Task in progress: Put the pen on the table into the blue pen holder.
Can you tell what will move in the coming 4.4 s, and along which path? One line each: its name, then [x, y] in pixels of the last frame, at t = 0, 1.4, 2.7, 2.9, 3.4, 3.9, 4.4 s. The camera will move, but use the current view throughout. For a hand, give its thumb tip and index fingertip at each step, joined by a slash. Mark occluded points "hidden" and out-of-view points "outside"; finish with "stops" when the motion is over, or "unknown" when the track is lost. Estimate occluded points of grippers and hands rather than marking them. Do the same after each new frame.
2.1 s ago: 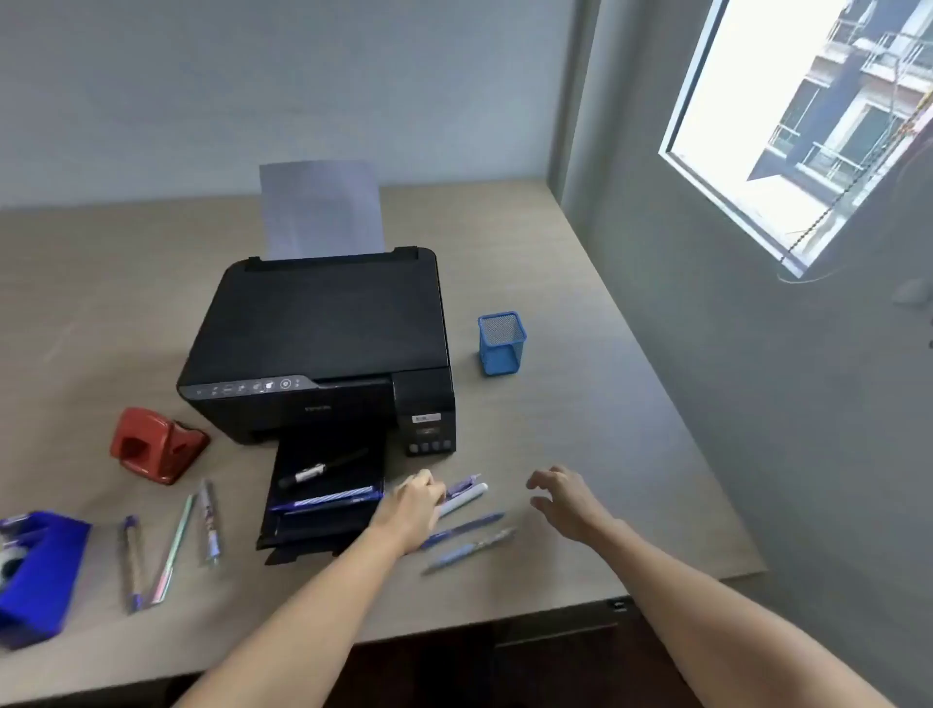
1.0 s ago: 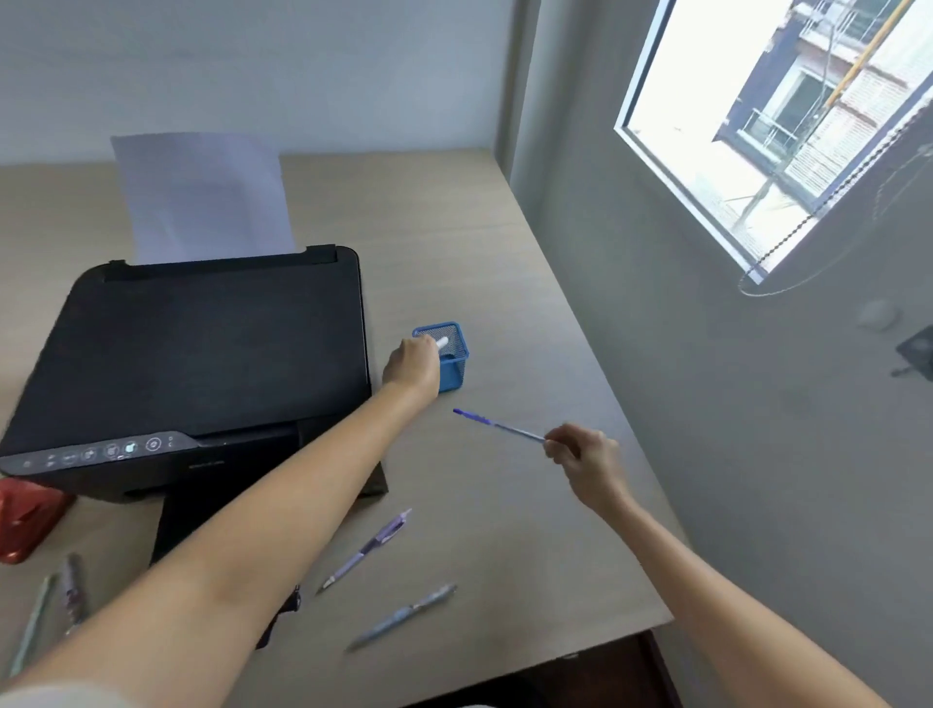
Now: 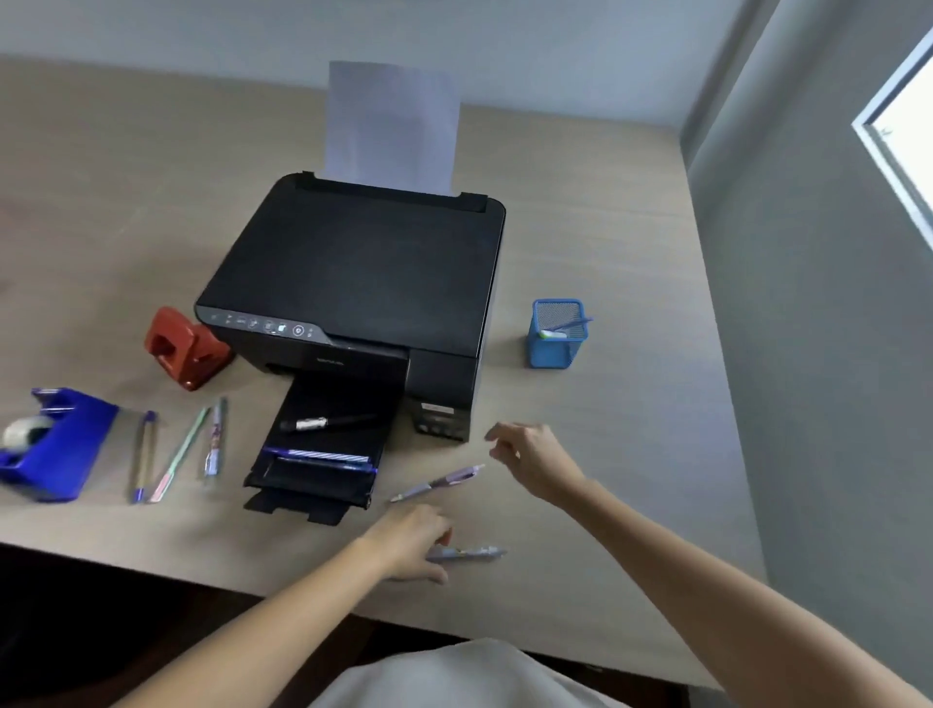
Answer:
clear blue-capped ballpoint pen: [318, 454] [318, 454] [374, 440] [395, 446] [401, 430] [541, 329] [578, 328]
black and silver marker: [327, 423] [327, 423] [319, 462] [336, 458] [361, 443] [389, 371] [548, 299]
blue ballpoint pen: [329, 464] [329, 464] [336, 476] [346, 472] [372, 447] [408, 395] hidden
left hand: [446, 576]/[436, 541] [513, 407]/[522, 390] [291, 455]/[297, 446] [304, 468]/[307, 445] [309, 473]/[312, 457] [358, 394]/[338, 402] [515, 305]/[515, 308]
right hand: [497, 449]/[490, 441] [600, 337]/[595, 323] [412, 459]/[417, 460] [434, 462]/[440, 472] [452, 447]/[447, 458] [592, 368]/[581, 371] [613, 320]/[612, 327]

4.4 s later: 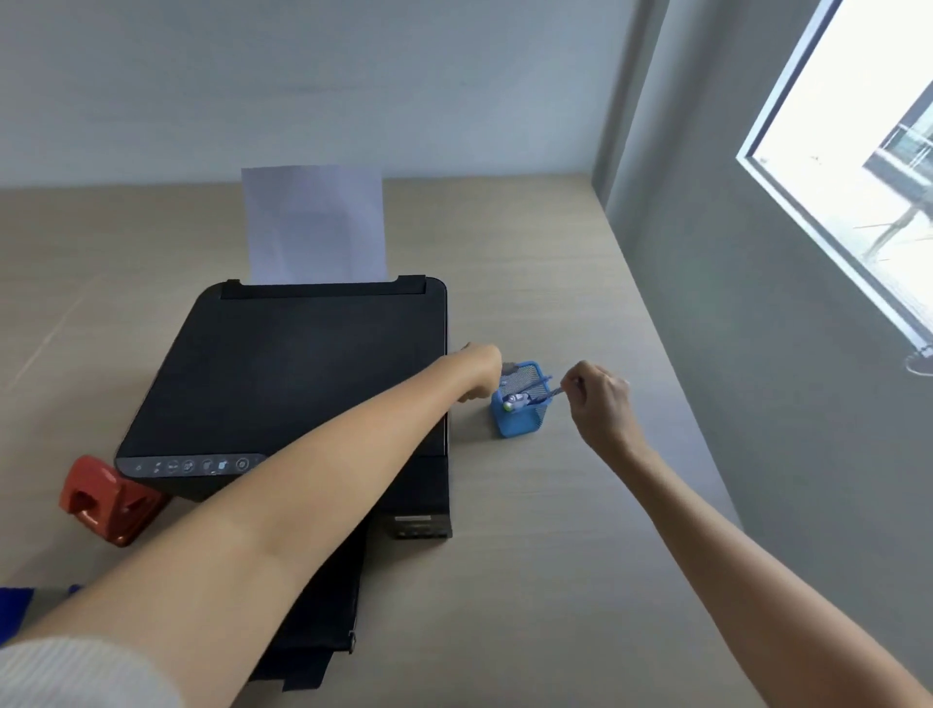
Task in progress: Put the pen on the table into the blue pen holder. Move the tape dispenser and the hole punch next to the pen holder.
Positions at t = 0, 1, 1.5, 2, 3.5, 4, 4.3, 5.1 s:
black and silver marker: [506, 372] [524, 378] stops
tan pen with blue cap: [62, 643] [62, 643] [64, 608] [120, 589] hidden hidden hidden hidden
light blue gel pen: [158, 605] [158, 605] [153, 606] [148, 565] [531, 380] hidden hidden hidden
blue tape dispenser: [10, 610] [10, 610] [10, 610] [10, 610] [10, 610] [10, 610] [10, 610] outside
red hole punch: [111, 499] [111, 499] [111, 499] [111, 499] [111, 499] [111, 499] [111, 499] [63, 514]
left hand: [474, 387]/[474, 387] [71, 552]/[72, 569] [43, 627]/[62, 622] [89, 612]/[107, 620] [500, 357]/[495, 360] [318, 369]/[327, 358] [27, 529]/[20, 501] outside
right hand: [573, 382]/[574, 390] [176, 474]/[177, 471] [152, 589]/[177, 587] [152, 563]/[157, 563] [546, 381]/[544, 370] [402, 348]/[402, 326] [106, 433]/[101, 415] [73, 506]/[66, 506]

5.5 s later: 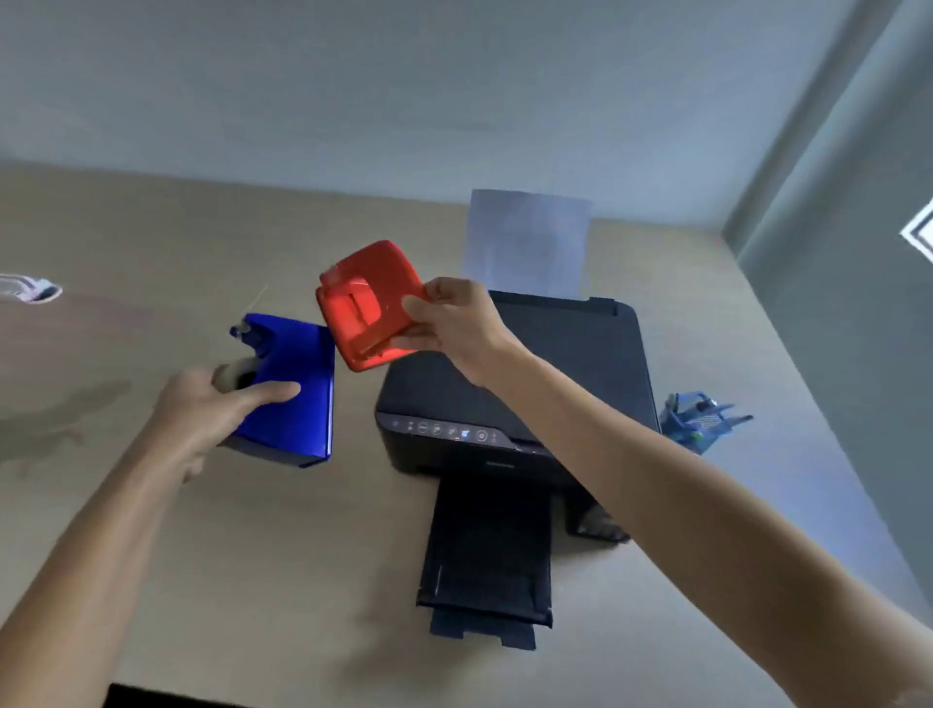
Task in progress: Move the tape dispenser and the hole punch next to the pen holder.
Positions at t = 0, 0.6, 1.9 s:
blue tape dispenser: [284, 390] [751, 526] [717, 456]
red hole punch: [372, 305] [844, 403] [767, 449]
left hand: [296, 388]/[284, 368] [780, 530]/[750, 520] [786, 501]/[707, 449]
right hand: [407, 309]/[416, 312] [877, 410]/[883, 420] [804, 445]/[805, 449]

